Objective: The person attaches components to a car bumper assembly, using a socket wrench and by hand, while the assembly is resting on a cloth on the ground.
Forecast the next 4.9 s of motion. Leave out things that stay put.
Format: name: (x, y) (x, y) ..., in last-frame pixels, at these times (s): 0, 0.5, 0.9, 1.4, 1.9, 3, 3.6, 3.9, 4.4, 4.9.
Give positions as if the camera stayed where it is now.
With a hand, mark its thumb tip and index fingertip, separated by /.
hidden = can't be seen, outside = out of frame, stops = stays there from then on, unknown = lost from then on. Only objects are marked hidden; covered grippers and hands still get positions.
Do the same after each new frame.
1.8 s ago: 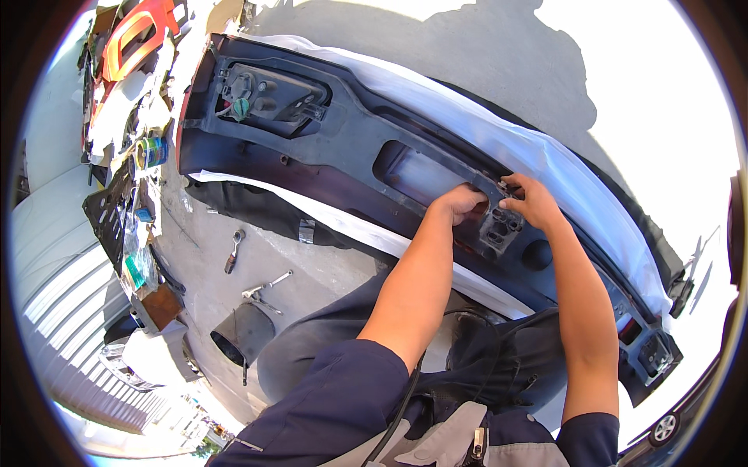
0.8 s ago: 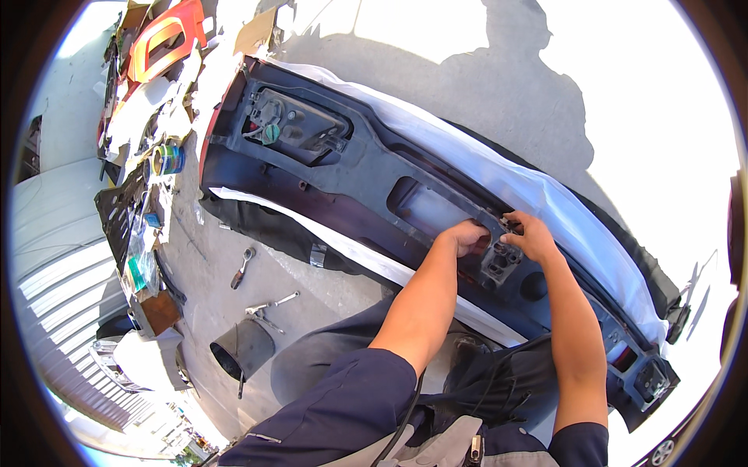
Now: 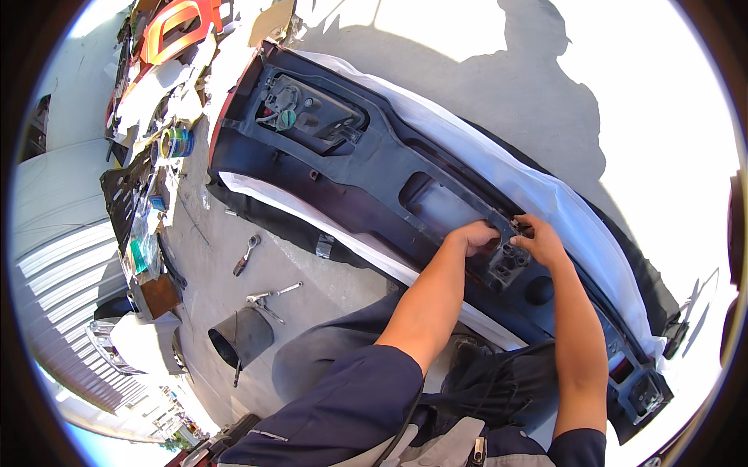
green-handled screwdriver: (282, 120) (282, 120) (282, 120) (282, 120) (289, 95) hidden hidden hidden hidden hidden
left hand: (503, 236)/(505, 235) (517, 234)/(518, 227) (518, 234)/(520, 233) (427, 175)/(422, 173) (303, 104)/(284, 89) (270, 117)/(267, 112) (288, 81)/(279, 81) (285, 84)/(273, 85) (284, 82)/(277, 80) (276, 72)/(273, 68)
right hand: (513, 243)/(517, 218) (524, 241)/(524, 216) (525, 240)/(526, 215) (519, 241)/(525, 216) (512, 244)/(525, 219) (511, 262)/(525, 235) (511, 375)/(525, 364) (509, 379)/(523, 368) (506, 371)/(520, 364) (492, 385)/(505, 381)

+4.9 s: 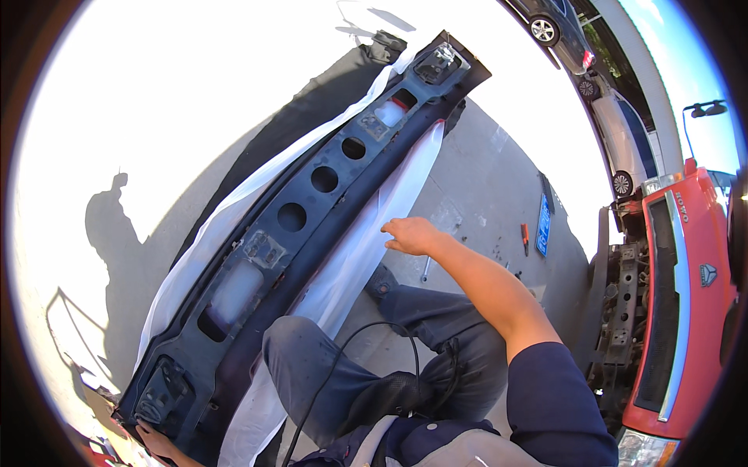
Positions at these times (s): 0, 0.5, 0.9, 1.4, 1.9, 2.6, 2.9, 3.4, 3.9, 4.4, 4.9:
short bolt with washer and nut: hidden hidden (414, 225) (414, 225) (414, 223) (359, 217) (304, 215) (277, 232) (258, 251) stops
left hand: (140, 422)/(138, 424) (141, 413)/(148, 422) (130, 438)/(140, 432) (185, 316)/(187, 316) (316, 251)/(310, 244) (352, 229)/(345, 219) (295, 212)/(292, 217) (264, 224)/(266, 222) (238, 230)/(243, 229) (238, 232)/(245, 232) (246, 237)/(246, 243)
right hand: (389, 247)/(387, 233) (400, 237)/(395, 223) (435, 211)/(429, 197) (446, 261)/(447, 258) (406, 226)/(412, 220) (361, 212)/(358, 214) (310, 209)/(306, 210) (281, 228)/(279, 225) (261, 247)/(258, 242) (260, 246)/(260, 242) (260, 259)/(261, 252)

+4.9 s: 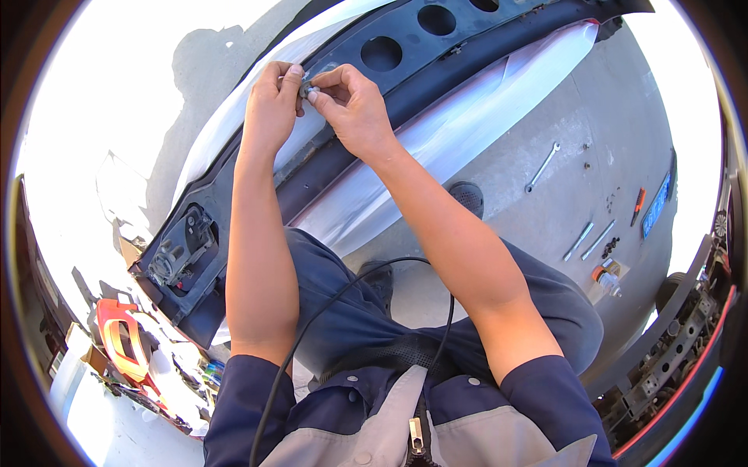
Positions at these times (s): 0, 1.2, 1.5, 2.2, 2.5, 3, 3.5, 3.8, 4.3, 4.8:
short bolt with washer and nut: (306, 89) (332, 138) (340, 137) (344, 136) (352, 142) (366, 143) (360, 141) (357, 139) (352, 143) (352, 144)
left hand: (298, 65)/(300, 75) (314, 117)/(308, 119) (321, 140)/(305, 135) (332, 140)/(308, 140) (338, 145)/(314, 144) (350, 144)/(323, 143) (349, 143)/(321, 140) (345, 143)/(319, 139) (317, 140)/(317, 139) (323, 136)/(325, 132)
right hand: (309, 95)/(315, 87) (342, 138)/(342, 138) (340, 143)/(344, 142) (346, 139)/(345, 134) (354, 144)/(353, 140) (363, 145)/(362, 142) (361, 140)/(359, 138) (353, 138)/(354, 135) (340, 147)/(352, 136) (351, 147)/(348, 145)

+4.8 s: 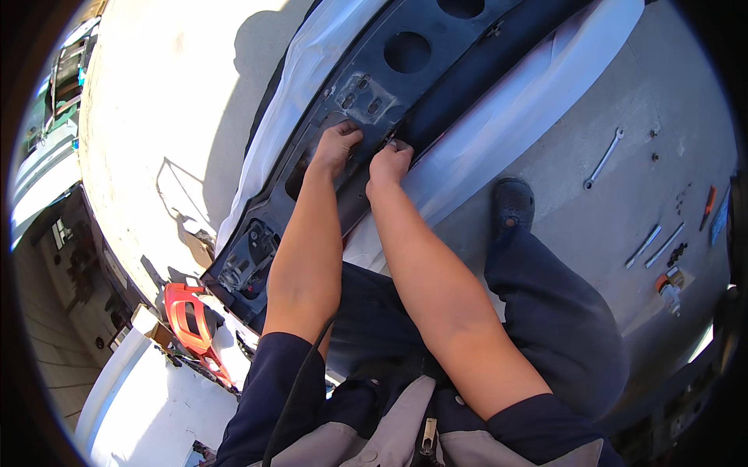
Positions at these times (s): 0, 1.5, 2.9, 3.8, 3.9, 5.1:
left hand: (364, 133)/(366, 128) (373, 137)/(380, 130) (378, 139)/(385, 129) (376, 141)/(385, 131) (375, 140)/(383, 129) (371, 137)/(375, 132)

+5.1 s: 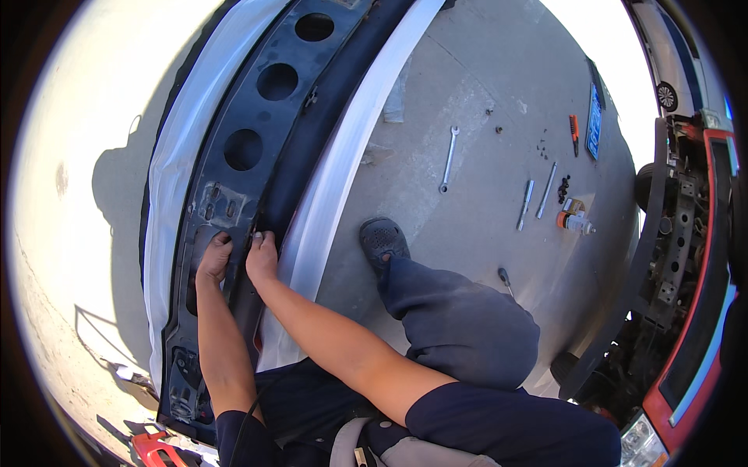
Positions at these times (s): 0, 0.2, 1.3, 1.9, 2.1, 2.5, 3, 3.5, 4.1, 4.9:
ratchet wrench with orange and black handle: hidden hidden hidden hidden hidden hidden hidden (326, 431) (326, 431) (324, 415)
chrome deep socket: hidden hidden hidden hidden hidden hidden hidden (296, 439) (296, 439) (314, 424)
left hand: (239, 237)/(241, 230) (237, 234)/(239, 230) (233, 236)/(236, 230) (237, 236)/(240, 231) (234, 245)/(238, 239) (246, 240)/(250, 228) (255, 232)/(259, 219) (230, 289)/(226, 279) (334, 424)/(331, 425) (323, 405)/(320, 406)
right hand: (258, 231)/(259, 234) (257, 231)/(257, 234) (256, 229)/(251, 238) (256, 228)/(249, 235) (258, 235)/(251, 239) (268, 225)/(259, 234) (269, 219)/(263, 232) (246, 262)/(258, 266) (266, 377)/(260, 371) (252, 370)/(245, 365)

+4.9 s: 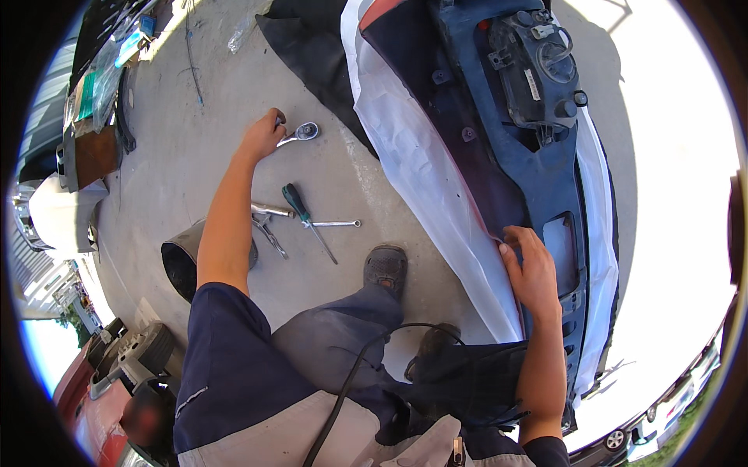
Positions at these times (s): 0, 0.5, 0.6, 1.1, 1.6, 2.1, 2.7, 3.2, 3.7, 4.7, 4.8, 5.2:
ratchet wrench with orange and black handle: (284, 141) (311, 196) (374, 243) (616, 379) (537, 452) outside outside outside outside (540, 446) stops
chrome deep socket: (280, 119) (318, 185) (398, 231) (634, 308) (577, 418) outside outside outside outside (564, 457) (565, 454) (564, 450)
silver combination wrench: (456, 380) (456, 380) (456, 380) (456, 380) (456, 380) (456, 380) (456, 376) (461, 351) (500, 393) (560, 303) (554, 299) (554, 296)
left hand: (283, 128)/(279, 117) (324, 176)/(315, 169) (390, 201)/(377, 196) (642, 231)/(616, 225) (597, 399)/(596, 393) (533, 436)/(526, 441) (436, 372)/(435, 370) (434, 355)/(435, 352) (497, 399)/(501, 395) (557, 311)/(561, 301) (554, 304)/(556, 294) (553, 301)/(553, 294)
right hand: (506, 247)/(510, 233) (503, 259)/(501, 241) (512, 257)/(499, 235) (624, 308)/(622, 294) (561, 436)/(565, 422) outside/(516, 460) outside outside outside (553, 452)/(554, 443) (555, 450)/(556, 440) (554, 445)/(554, 436)

